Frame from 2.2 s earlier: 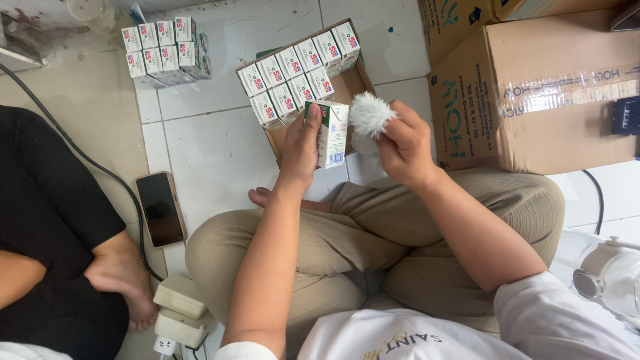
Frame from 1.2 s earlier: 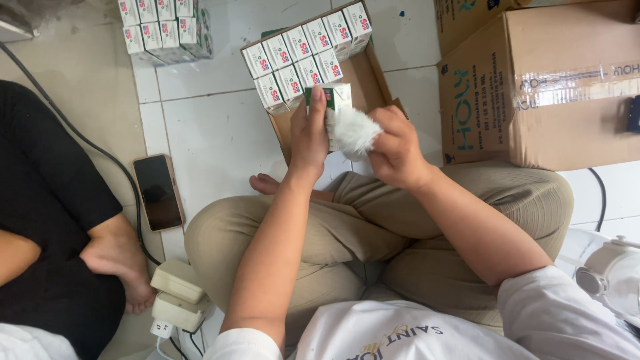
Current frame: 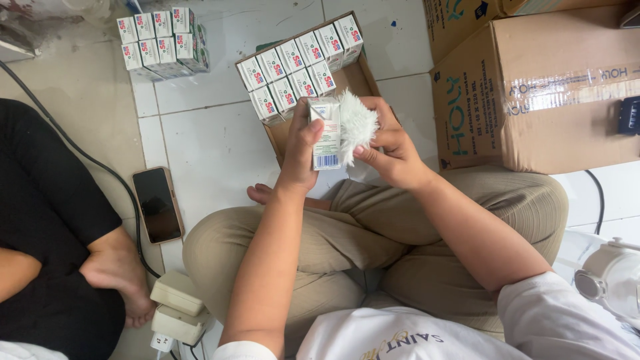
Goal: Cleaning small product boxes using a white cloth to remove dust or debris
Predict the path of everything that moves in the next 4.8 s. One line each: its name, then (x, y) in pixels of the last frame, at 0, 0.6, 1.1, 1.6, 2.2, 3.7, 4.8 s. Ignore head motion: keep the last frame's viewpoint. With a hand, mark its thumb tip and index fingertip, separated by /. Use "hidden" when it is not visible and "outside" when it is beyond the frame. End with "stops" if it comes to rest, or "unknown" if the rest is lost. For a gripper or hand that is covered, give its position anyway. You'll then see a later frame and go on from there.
small green and white coconut cream carton: (325, 133) (330, 131) (324, 126) (334, 124) (324, 126) (334, 133) (316, 123)
fluffy white cloth: (358, 128) (366, 122) (350, 140) (349, 145) (348, 145) (360, 116) (336, 151)
left hand: (318, 117)/(322, 100) (301, 107)/(323, 113) (307, 111)/(320, 125) (322, 115)/(333, 129) (304, 115)/(318, 127) (311, 113)/(325, 124) (290, 103)/(308, 107)
right hand: (354, 148)/(351, 158) (360, 120)/(371, 110) (360, 138)/(357, 152) (364, 143)/(358, 158) (362, 146)/(359, 158) (358, 130)/(348, 123) (351, 160)/(333, 156)

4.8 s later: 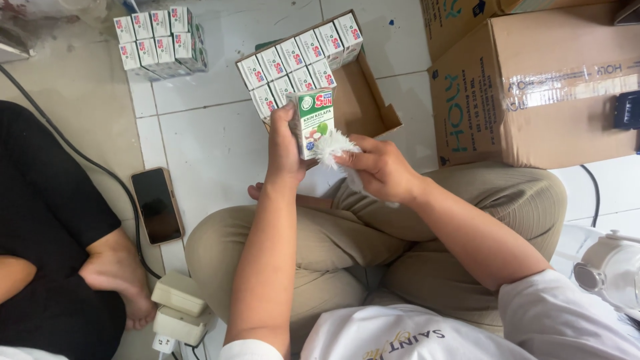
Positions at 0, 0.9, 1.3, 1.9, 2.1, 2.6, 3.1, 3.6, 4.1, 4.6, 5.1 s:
small green and white coconut cream carton: (315, 123) (309, 128) (322, 141) (324, 138) (322, 133) (328, 129) (334, 122) (333, 124) (330, 124) (338, 134) (335, 134)
fluffy white cloth: (336, 151) (332, 155) (344, 129) (343, 131) (346, 119) (346, 129) (364, 126) (362, 132) (360, 129) (364, 136) (362, 139)
left hand: (288, 104)/(307, 107) (277, 98)/(302, 91) (297, 117)/(312, 118) (310, 120)/(334, 118) (312, 117)/(325, 129) (320, 121)/(342, 102) (341, 133)/(337, 94) (346, 136)/(332, 98) (347, 135)/(329, 99) (358, 147)/(336, 109) (359, 144)/(337, 106)
right hand: (351, 159)/(333, 156) (348, 162)/(330, 167) (358, 141)/(336, 136) (357, 145)/(333, 138) (355, 141)/(338, 122) (357, 146)/(338, 139) (370, 128)/(360, 120) (366, 122)/(356, 122) (363, 127)/(351, 128) (367, 128)/(360, 132) (364, 136)/(355, 138)

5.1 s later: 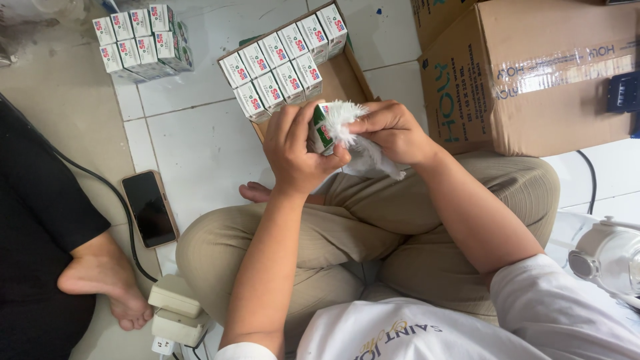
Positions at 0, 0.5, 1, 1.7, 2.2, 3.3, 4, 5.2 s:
small green and white coconut cream carton: (323, 130) (320, 113) (312, 122) (317, 99) (332, 102) (317, 106) (326, 116) (322, 106)
fluffy white cloth: (353, 134) (372, 131) (370, 131) (360, 118) (369, 92) (391, 108) (360, 126) (349, 132)
left hand: (348, 140)/(324, 101) (328, 122)/(314, 88) (292, 113)/(303, 100) (294, 98)/(294, 102) (333, 131)/(306, 91) (317, 117)/(291, 87) (318, 131)/(316, 81) (335, 121)/(330, 107)
right hand: (355, 130)/(346, 132) (379, 115)/(365, 109) (379, 111)/(358, 79) (341, 138)/(347, 82) (356, 118)/(352, 84) (402, 76)/(404, 63) (341, 130)/(337, 89) (348, 118)/(338, 92)

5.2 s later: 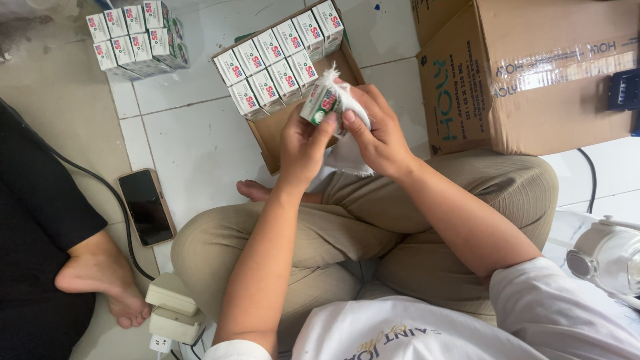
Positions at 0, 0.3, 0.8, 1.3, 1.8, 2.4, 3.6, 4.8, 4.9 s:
small green and white coconut cream carton: (321, 102) (316, 114) (319, 130) (320, 138) (321, 147) (326, 151) (327, 123) (337, 133) (336, 133)
fluffy white cloth: (348, 128) (356, 142) (354, 109) (347, 134) (352, 143) (345, 135) (359, 111) (365, 125) (366, 131)
left hand: (334, 117)/(330, 103) (306, 108)/(309, 101) (299, 101)/(317, 107) (309, 115)/(317, 111) (316, 129)/(323, 115) (329, 139)/(332, 128) (313, 98)/(320, 101) (337, 116)/(324, 116) (341, 120)/(323, 117)
right hand: (347, 113)/(337, 88) (346, 129)/(326, 110) (360, 106)/(351, 74) (352, 125)/(336, 114) (362, 133)/(338, 129) (360, 131)/(333, 120) (347, 113)/(350, 103) (357, 106)/(358, 105) (356, 110)/(355, 104)

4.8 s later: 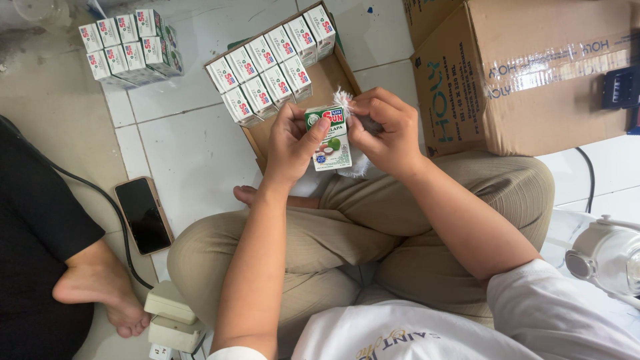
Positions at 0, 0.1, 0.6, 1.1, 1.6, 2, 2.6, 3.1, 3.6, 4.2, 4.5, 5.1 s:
small green and white coconut cream carton: (329, 138) (329, 139) (330, 139) (316, 132) (304, 128) (305, 123) (316, 119) (306, 125) (315, 134) (304, 127) (314, 132) (291, 114)
fluffy white cloth: (356, 130) (358, 136) (357, 139) (342, 157) (330, 147) (329, 149) (340, 150) (328, 128) (320, 134) (326, 139) (339, 120) (323, 139)
left hand: (329, 122)/(316, 122) (333, 125)/(315, 122) (338, 135)/(310, 124) (305, 115)/(300, 109) (303, 118)/(286, 103) (313, 117)/(285, 99) (335, 124)/(298, 110) (299, 108)/(289, 107) (300, 107)/(308, 115) (272, 106)/(291, 108) (286, 109)/(304, 109) (256, 100)/(273, 102)
right hand: (348, 112)/(348, 110) (347, 115)/(346, 109) (348, 122)/(355, 121) (344, 131)/(339, 125) (336, 153)/(324, 118) (336, 157)/(324, 114) (329, 146)/(330, 114) (330, 142)/(319, 127) (342, 135)/(317, 121) (341, 141)/(315, 136) (357, 116)/(327, 108) (333, 142)/(313, 136)

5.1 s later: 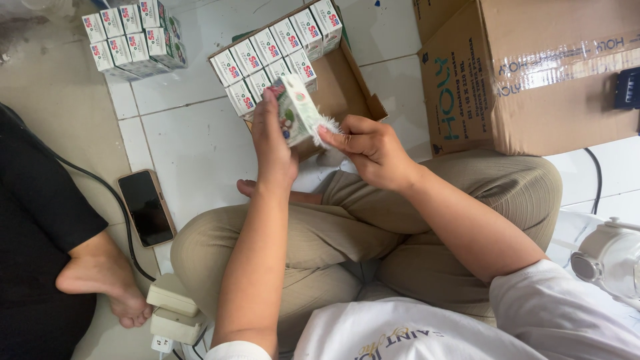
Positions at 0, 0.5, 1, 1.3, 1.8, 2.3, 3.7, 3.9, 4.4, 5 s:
small green and white coconut cream carton: (296, 110) (306, 110) (312, 109) (303, 105) (295, 105) (321, 116) (349, 121) (351, 120) (337, 103) (355, 115)
fluffy white cloth: (328, 135) (332, 107) (353, 119) (365, 114) (376, 88) (353, 113) (376, 120) (399, 95) (367, 96) (383, 124)
left hand: (261, 95)/(278, 97) (282, 91)/(291, 96) (288, 106)/(289, 105) (279, 103)/(280, 103) (271, 104)/(277, 89) (311, 109)/(314, 109) (335, 121)/(338, 118) (320, 110)/(334, 112) (330, 116)/(355, 113) (347, 124)/(364, 151)
right hand: (338, 138)/(318, 132) (329, 138)/(330, 101) (364, 104)/(366, 93) (384, 87)/(387, 74) (433, 81)/(420, 64) (364, 138)/(362, 66) (388, 83)/(366, 104) (404, 75)/(384, 80) (358, 120)/(360, 71) (380, 102)/(368, 97)

